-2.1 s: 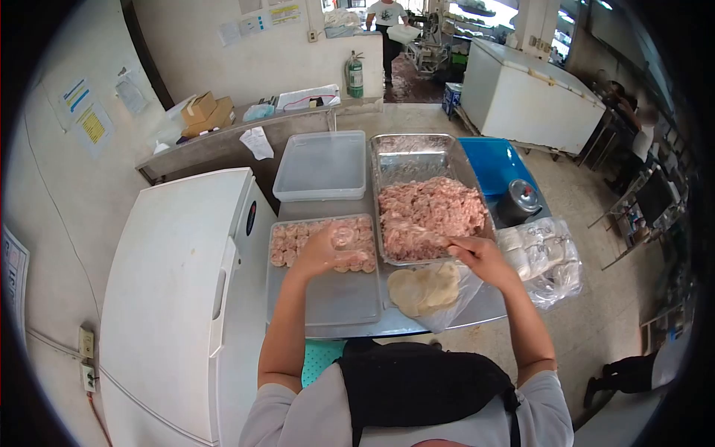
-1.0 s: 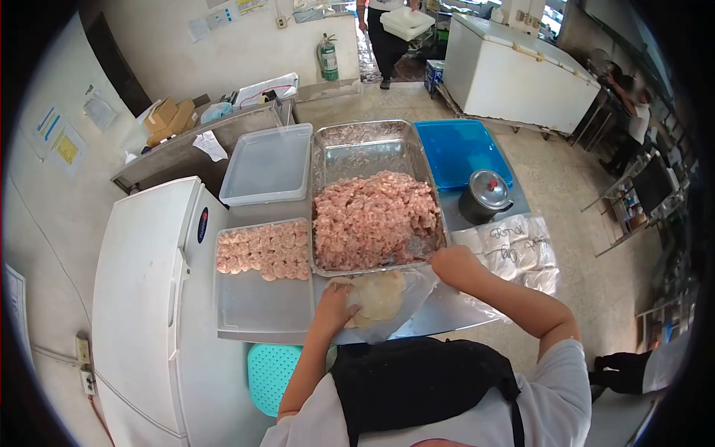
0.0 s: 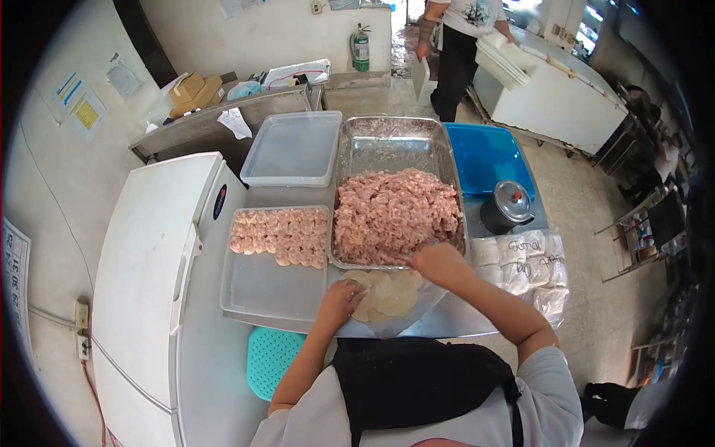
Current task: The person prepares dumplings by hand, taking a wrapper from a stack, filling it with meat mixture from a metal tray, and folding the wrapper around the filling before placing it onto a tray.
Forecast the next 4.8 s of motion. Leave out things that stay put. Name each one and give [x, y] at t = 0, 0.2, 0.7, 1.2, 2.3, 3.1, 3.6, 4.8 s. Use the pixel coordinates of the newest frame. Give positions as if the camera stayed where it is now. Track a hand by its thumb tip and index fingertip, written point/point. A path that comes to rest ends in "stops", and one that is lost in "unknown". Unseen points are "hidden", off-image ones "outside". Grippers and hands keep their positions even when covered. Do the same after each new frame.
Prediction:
metal spreading knife: [399, 256] [398, 261] [408, 263] [421, 234] [434, 245] [422, 252] [363, 263] [390, 271]
round dumpling wrapper: [360, 291] [347, 282] [348, 263] [380, 224] [406, 245] [388, 245] [325, 253] [272, 260]
left hand: [363, 297]/[363, 289] [350, 281]/[352, 279] [339, 254]/[348, 250] [349, 208]/[378, 199] [427, 256]/[427, 231] [407, 260]/[404, 226] [343, 271]/[334, 241] [276, 267]/[265, 245]
right hand: [416, 262]/[427, 262] [413, 264]/[420, 269] [425, 266]/[432, 269] [434, 251]/[434, 239] [466, 257]/[456, 248] [448, 267]/[440, 254] [395, 279]/[392, 263] [409, 288]/[409, 286]

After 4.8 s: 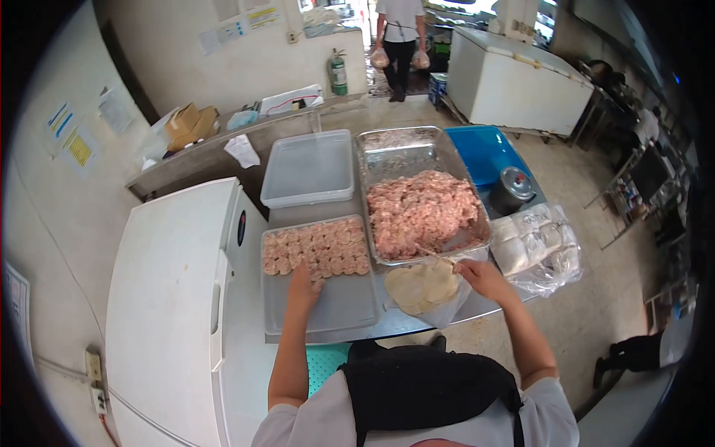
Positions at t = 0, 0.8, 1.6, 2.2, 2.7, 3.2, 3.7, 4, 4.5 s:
metal spreading knife: [439, 256] [479, 235] [458, 244] [454, 224] [443, 214] [477, 221] [468, 219] [456, 239] [396, 264]
round dumpling wrapper: hidden [412, 292] [386, 269] [394, 216] [411, 212] [442, 225] [424, 232] [425, 239] [354, 267]
left hand: [321, 279]/[307, 259] [423, 292]/[420, 286] [390, 262]/[388, 252] [369, 198]/[397, 192] [392, 186]/[412, 182] [472, 232]/[460, 210] [448, 229]/[428, 211] [452, 251]/[443, 222] [379, 280]/[358, 254]
right hand: [460, 265]/[457, 266] [498, 231]/[501, 231] [473, 243]/[479, 243] [465, 230]/[461, 222] [475, 230]/[470, 219] [505, 227]/[496, 221] [487, 222]/[482, 213] [489, 248]/[479, 241] [434, 274]/[425, 263]

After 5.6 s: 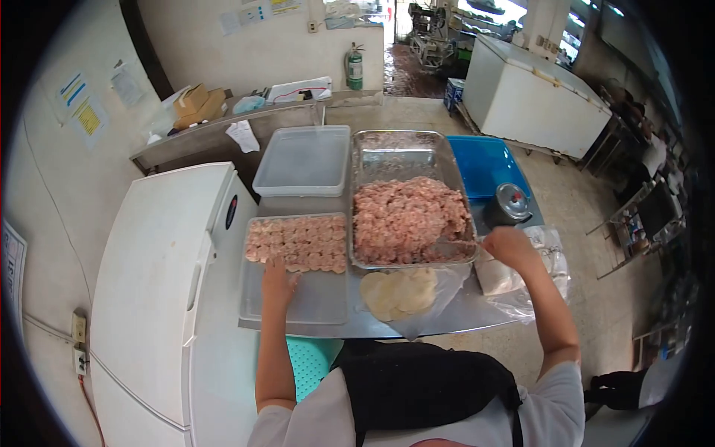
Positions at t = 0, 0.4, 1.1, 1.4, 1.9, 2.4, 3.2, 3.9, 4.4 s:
metal spreading knife: [466, 242] [454, 258] [445, 257] [438, 230] [424, 234] [469, 218] [447, 237] [382, 253] [384, 255]
round dumpling wrapper: hidden [393, 292] [371, 264] [382, 230] [388, 215] [414, 218] [397, 244] [335, 259] [253, 274]
left hand: [298, 276]/[279, 257] [400, 297]/[395, 287] [359, 257]/[366, 251] [371, 222]/[378, 215] [354, 195]/[384, 191] [415, 211]/[412, 197] [423, 254]/[402, 242] [356, 276]/[341, 253] [266, 286]/[259, 269]
right hand: [483, 245]/[493, 247] [478, 252]/[483, 253] [459, 258]/[471, 257] [453, 241]/[449, 246] [445, 251]/[447, 241] [489, 231]/[481, 222] [466, 239]/[462, 231] [421, 261]/[417, 251] [401, 273]/[400, 261]

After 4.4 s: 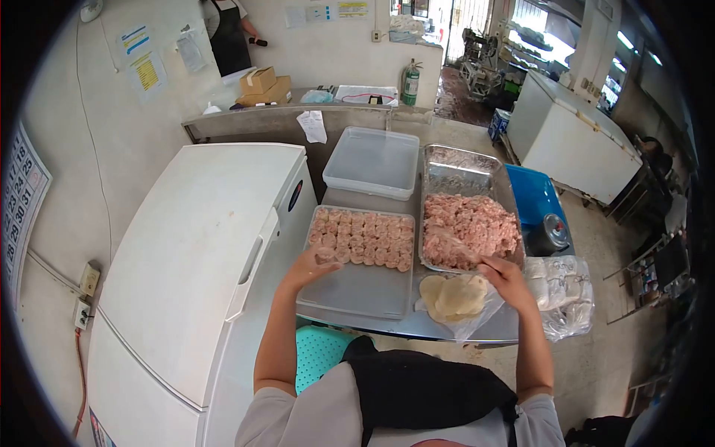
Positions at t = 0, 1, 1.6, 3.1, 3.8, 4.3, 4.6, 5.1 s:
metal spreading knife: [467, 254] [531, 243] [520, 246] [501, 239] [528, 248] [507, 248] [509, 250] [470, 241]
round dumpling wrapper: hidden hidden [450, 295] [456, 221] [487, 243] [462, 244] [476, 242] [412, 244]
left hand: [342, 270]/[332, 253] [390, 263]/[387, 245] [460, 299]/[457, 292] [438, 197]/[460, 201] [514, 252]/[503, 226] [491, 249]/[477, 240] [504, 256]/[496, 237] [430, 260]/[417, 236]
right hand: [481, 271]/[479, 261] [544, 244]/[551, 248] [537, 250]/[536, 251] [516, 252]/[516, 246] [546, 258]/[537, 255] [519, 252]/[516, 247] [531, 262]/[524, 255] [498, 256]/[495, 248]

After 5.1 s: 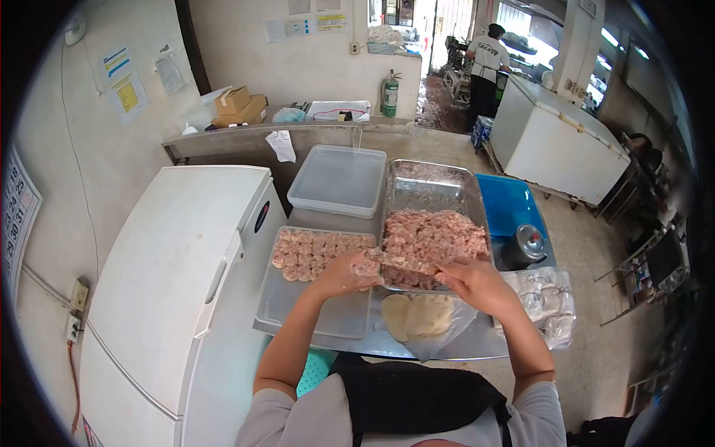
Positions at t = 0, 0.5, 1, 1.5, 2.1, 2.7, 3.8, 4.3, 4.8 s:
metal spreading knife: [413, 265] [420, 277] [423, 281] [479, 263] [485, 269] [460, 284] [469, 274] [480, 259] [492, 255]
round dumpling wrapper: [364, 266] [271, 277] [276, 272] stops
round dumpling wrapper: hidden hidden hidden hidden [422, 313] [422, 289] [426, 249] [428, 250] [438, 248]
left hand: [377, 283]/[366, 258] [278, 283]/[267, 264] [278, 277]/[272, 261] [288, 272]/[285, 258] [428, 319]/[425, 312] [413, 283]/[416, 278] [408, 226]/[429, 227] [410, 231]/[425, 227] [435, 233]/[436, 221]
right hand: [443, 280]/[442, 272] [433, 297]/[431, 291] [434, 302]/[430, 297] [498, 267]/[505, 268] [505, 269]/[506, 270] [475, 288]/[478, 288] [481, 287]/[481, 275] [496, 275]/[495, 266] [508, 268]/[502, 259]

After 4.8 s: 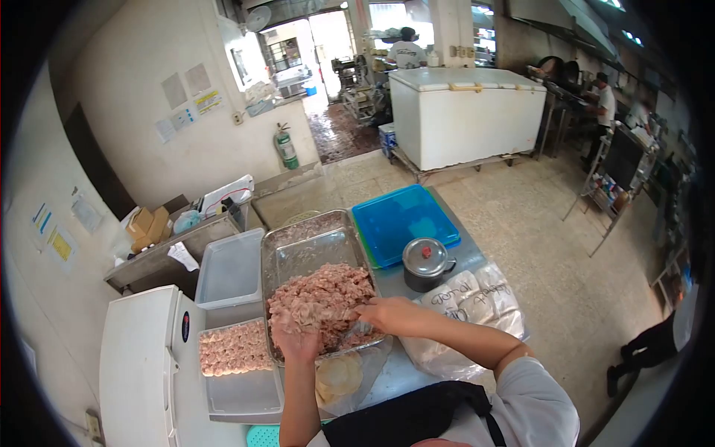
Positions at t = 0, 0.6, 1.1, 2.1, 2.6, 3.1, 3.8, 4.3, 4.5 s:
metal spreading knife: [344, 314] [347, 309] [345, 315] [313, 322] [330, 338] [290, 364] [244, 387] [235, 384] [219, 388]
round dumpling wrapper: [297, 322] [313, 329] [302, 333] [294, 324] [302, 342] [259, 368] [206, 387] [221, 383] [214, 378]
left hand: [284, 311]/[290, 295] [328, 333]/[319, 326] [318, 340]/[303, 319] [308, 339]/[289, 311] [317, 354]/[313, 337] [280, 381]/[264, 347] [219, 394]/[197, 360] [231, 397]/[225, 379] [224, 392]/[223, 374]
right hand: [367, 321]/[362, 311] [370, 313]/[360, 306] [377, 318]/[370, 313] [338, 336]/[332, 325] [358, 342]/[353, 331] [321, 373]/[320, 360] [268, 405]/[274, 399] [254, 397]/[259, 388] [240, 405]/[242, 396]

